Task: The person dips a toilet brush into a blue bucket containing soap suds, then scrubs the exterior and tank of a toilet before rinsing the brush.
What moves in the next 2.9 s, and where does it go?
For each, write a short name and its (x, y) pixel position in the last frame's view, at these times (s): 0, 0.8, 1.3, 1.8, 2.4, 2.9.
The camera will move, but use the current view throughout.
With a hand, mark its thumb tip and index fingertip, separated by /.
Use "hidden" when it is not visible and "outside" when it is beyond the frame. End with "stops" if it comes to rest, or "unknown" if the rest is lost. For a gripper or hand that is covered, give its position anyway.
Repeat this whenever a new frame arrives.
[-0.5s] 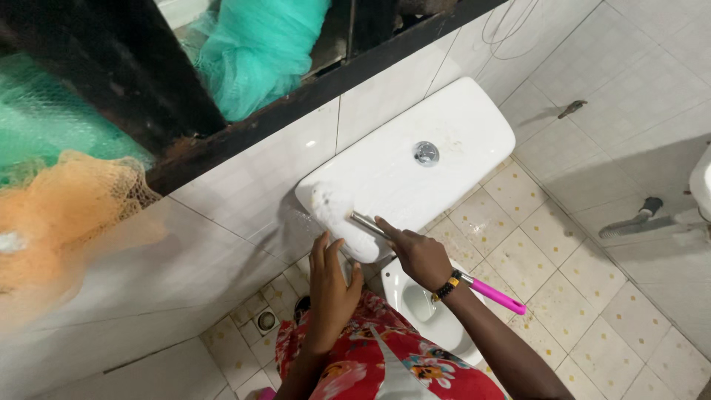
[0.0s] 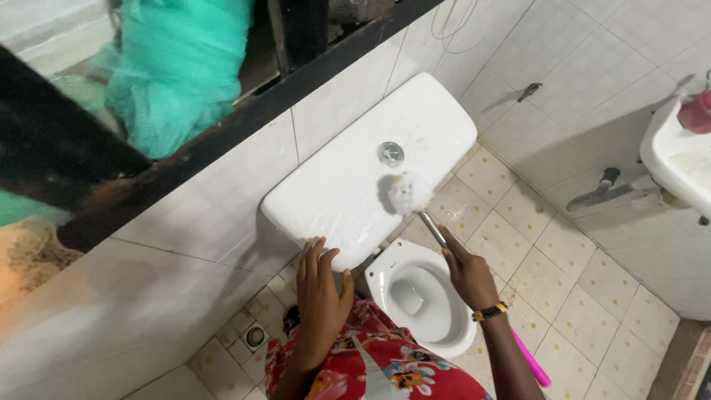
toilet brush with pink handle: (473, 280) (491, 282) (429, 209) (482, 289) (432, 224) (437, 250)
left hand: (345, 270)/(334, 251) (386, 265)/(379, 244) (389, 266)/(382, 244) (387, 266)/(381, 247) (389, 264)/(385, 245) (388, 270)/(380, 243)
right hand: (444, 250)/(444, 223) (461, 251)/(459, 226) (400, 184)/(399, 164) (454, 259)/(454, 236) (407, 201)/(405, 178) (412, 230)/(413, 207)

